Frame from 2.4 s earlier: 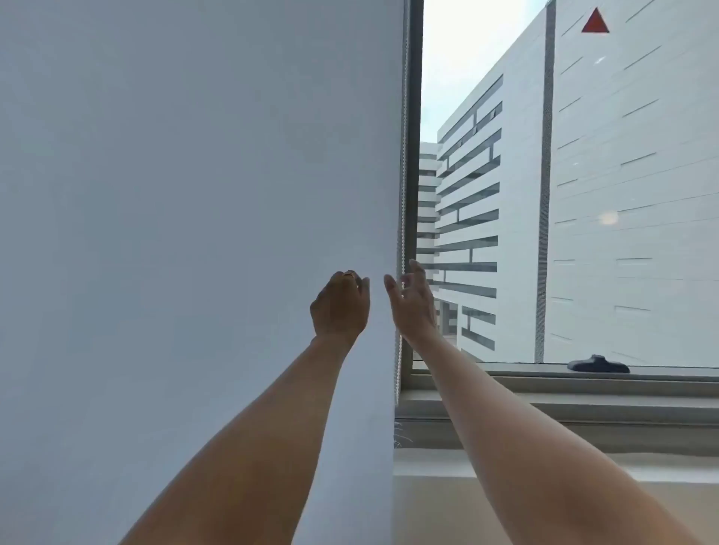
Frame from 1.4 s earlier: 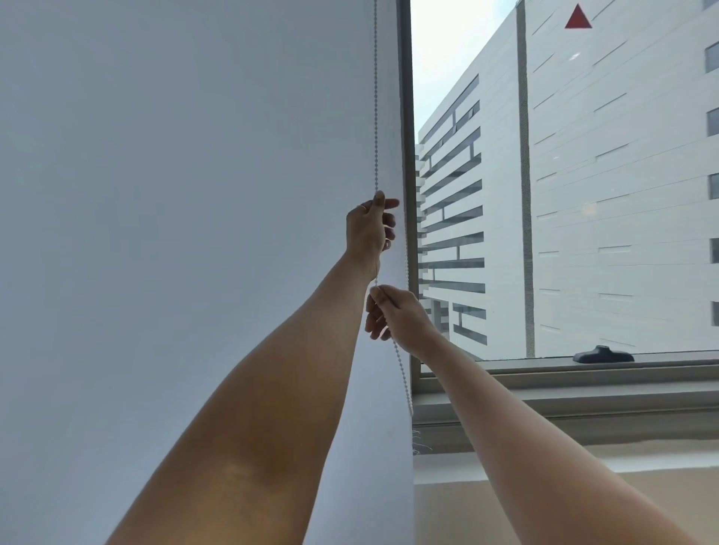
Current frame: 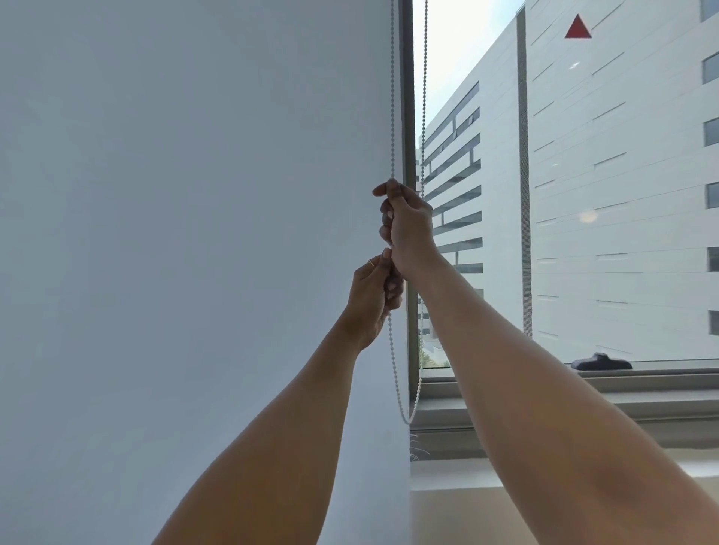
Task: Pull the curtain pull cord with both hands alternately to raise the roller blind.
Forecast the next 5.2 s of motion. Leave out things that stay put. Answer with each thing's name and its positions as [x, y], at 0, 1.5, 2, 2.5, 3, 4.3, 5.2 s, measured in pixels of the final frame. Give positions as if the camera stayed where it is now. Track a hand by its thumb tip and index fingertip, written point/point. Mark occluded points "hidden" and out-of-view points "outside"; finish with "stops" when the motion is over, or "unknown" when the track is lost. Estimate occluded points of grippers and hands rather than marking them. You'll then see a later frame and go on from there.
white beaded pull cord: [392, 242] [373, 256] [368, 235] [375, 243] [380, 230] [364, 231] [385, 251]
grey roller blind: [202, 270] [197, 269] [191, 263] [189, 269] [190, 266] [189, 266] [183, 260]
left hand: [388, 250]/[396, 277] [367, 170]/[380, 190] [367, 231]/[373, 250] [374, 256]/[383, 278] [343, 236]/[375, 240] [362, 223]/[376, 241] [384, 291]/[392, 314]
right hand: [388, 183]/[374, 194] [371, 289]/[357, 303] [387, 200]/[365, 209] [375, 172]/[360, 184] [379, 210]/[366, 220] [382, 235]/[365, 242] [381, 175]/[365, 183]

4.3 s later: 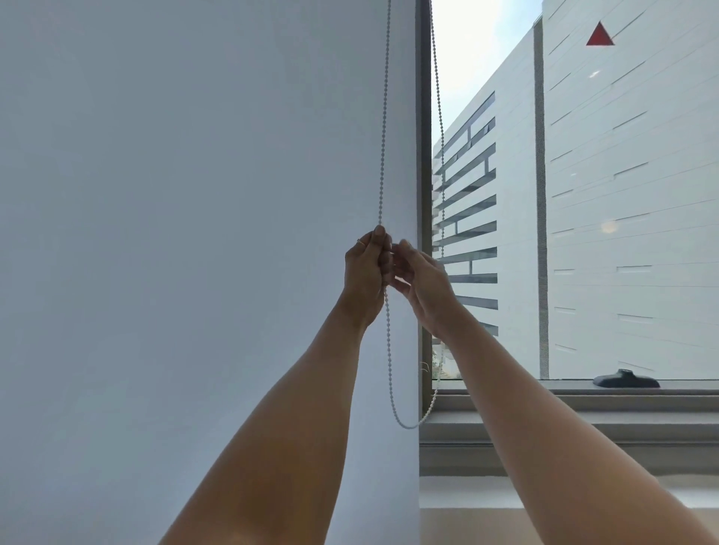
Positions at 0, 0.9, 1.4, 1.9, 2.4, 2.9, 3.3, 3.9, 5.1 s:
white beaded pull cord: [381, 238] [402, 258] [395, 228] [379, 248] [373, 255] [368, 238] [379, 253] stops
grey roller blind: [208, 270] [202, 264] [202, 259] [205, 258] [206, 258] [206, 252] [203, 236] [209, 232] [210, 210]
left hand: [379, 230]/[393, 248] [400, 299]/[408, 322] [354, 218]/[394, 234] [380, 162]/[402, 173] [370, 164]/[386, 175] [361, 200]/[377, 211] [379, 274]/[392, 287] [381, 298]/[392, 313] [382, 177]/[403, 192]
right hand: [399, 243]/[382, 249] [399, 182]/[383, 190] [395, 175]/[379, 185] [374, 292]/[360, 305] [370, 300]/[355, 308] [388, 215]/[368, 217] [393, 176]/[369, 181] [388, 200]/[374, 206] [378, 293]/[364, 306]

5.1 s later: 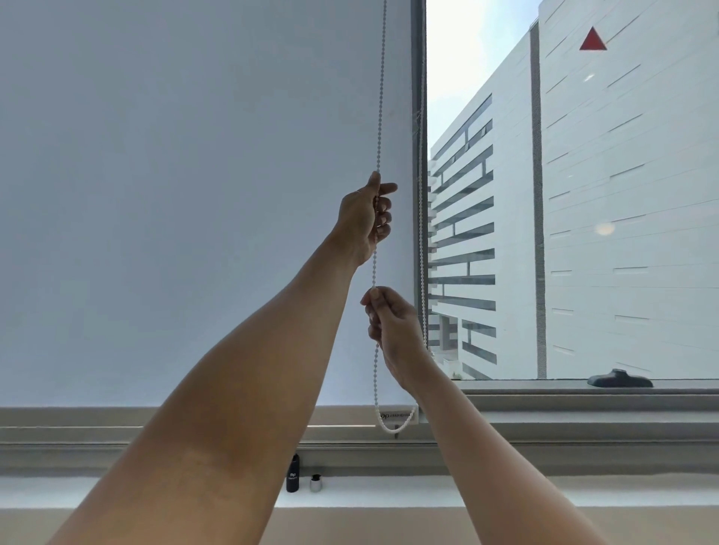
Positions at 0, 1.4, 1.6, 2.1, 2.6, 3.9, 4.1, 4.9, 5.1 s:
white beaded pull cord: [375, 258] [371, 256] [377, 262] [390, 246] [376, 257] [375, 262] [382, 260] [366, 249] [362, 260]
grey roller blind: [207, 211] [200, 189] [201, 184] [210, 184] [215, 174] [206, 135] [200, 132] [198, 104] [200, 95]
left hand: [377, 179]/[397, 194] [369, 274]/[380, 290] [376, 299]/[386, 314] [369, 284]/[406, 306] [371, 178]/[393, 192] [375, 282]/[382, 298] [379, 288]/[386, 307] [355, 174]/[385, 188] [363, 169]/[385, 185]
right hand: [373, 293]/[359, 306] [378, 179]/[359, 185] [379, 181]/[362, 187] [388, 192]/[373, 197] [374, 272]/[359, 278] [380, 181]/[369, 183] [381, 176]/[363, 185] [364, 260]/[349, 268] [359, 294]/[347, 310]

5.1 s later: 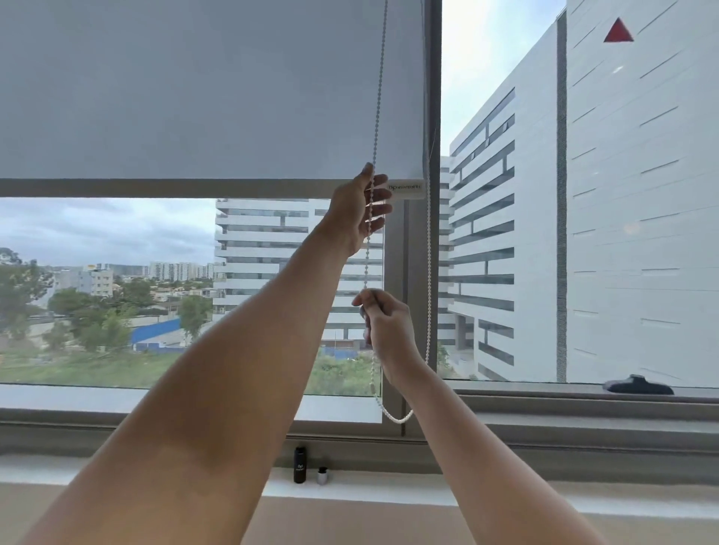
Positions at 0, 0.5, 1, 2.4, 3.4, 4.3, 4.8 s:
white beaded pull cord: [367, 258] [372, 255] [386, 252] [376, 253] [379, 248] [402, 244] [384, 244]
grey roller blind: [211, 99] [220, 97] [217, 87] [214, 54] [210, 31] [218, 16] hidden
left hand: [369, 169]/[391, 185] [367, 191]/[375, 214] [386, 252]/[390, 271] [370, 190]/[385, 196] [378, 252]/[388, 264] [405, 319]/[420, 327] [373, 177]/[395, 185]
right hand: [364, 292]/[351, 308] [377, 303]/[362, 315] [397, 204]/[376, 210] [373, 272]/[358, 276] [395, 222]/[378, 222] [401, 193]/[387, 204] [384, 261]/[371, 268]

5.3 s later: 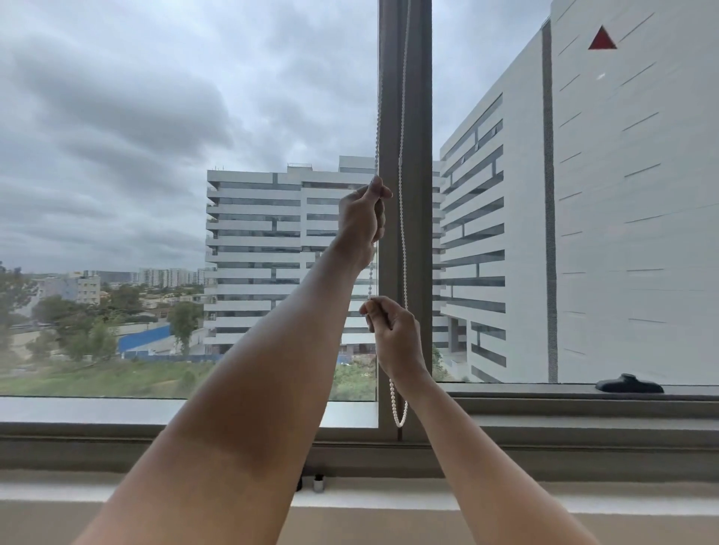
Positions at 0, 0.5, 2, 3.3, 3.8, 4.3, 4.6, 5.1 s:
white beaded pull cord: [372, 258] [363, 242] [387, 240] [364, 244] [379, 264] [375, 254] [372, 261] [357, 266]
left hand: [374, 181]/[388, 198] [363, 246]/[373, 264] [355, 198]/[376, 205] [363, 250]/[375, 257] [378, 303]/[392, 312] [369, 310]/[388, 314] [349, 222]/[374, 228] [364, 192]/[379, 196]
right hand: [370, 304]/[357, 311] [387, 271]/[365, 277] [386, 246]/[371, 251] [378, 185]/[360, 189] [382, 165]/[368, 177] [377, 214]/[363, 226] [368, 275]/[356, 285] [355, 287]/[345, 302]

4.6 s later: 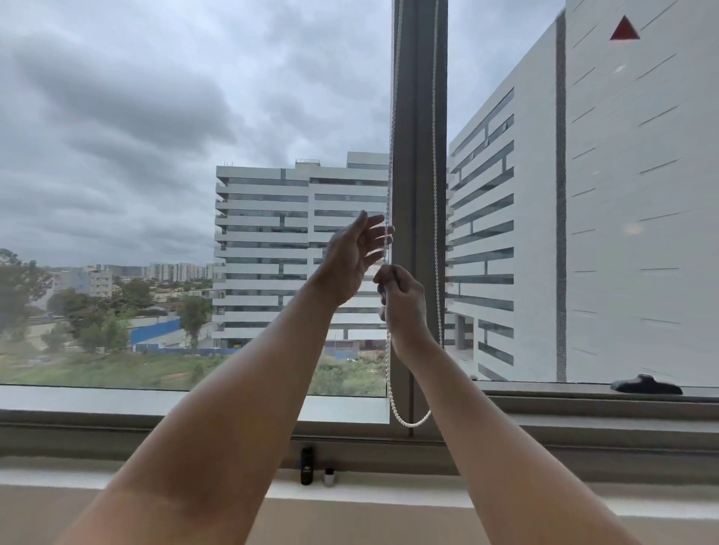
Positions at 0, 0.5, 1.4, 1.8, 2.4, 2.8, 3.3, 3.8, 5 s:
white beaded pull cord: [388, 256] [372, 261] [386, 241] [395, 255] [385, 242] [382, 244] [376, 258] [391, 245] [390, 243]
left hand: [364, 216]/[389, 222] [380, 185]/[396, 190] [384, 244]/[400, 250] [397, 304]/[410, 313] [365, 299]/[398, 313] [366, 194]/[392, 204] [382, 181]/[396, 193] [385, 183]/[398, 200] [383, 282]/[405, 290]
right hand: [383, 270]/[371, 280] [370, 282]/[360, 297] [402, 166]/[380, 177] [399, 172]/[384, 178] [382, 214]/[366, 222] [377, 252]/[364, 257] [372, 280]/[362, 293] [399, 272]/[377, 274] [389, 197]/[374, 200]

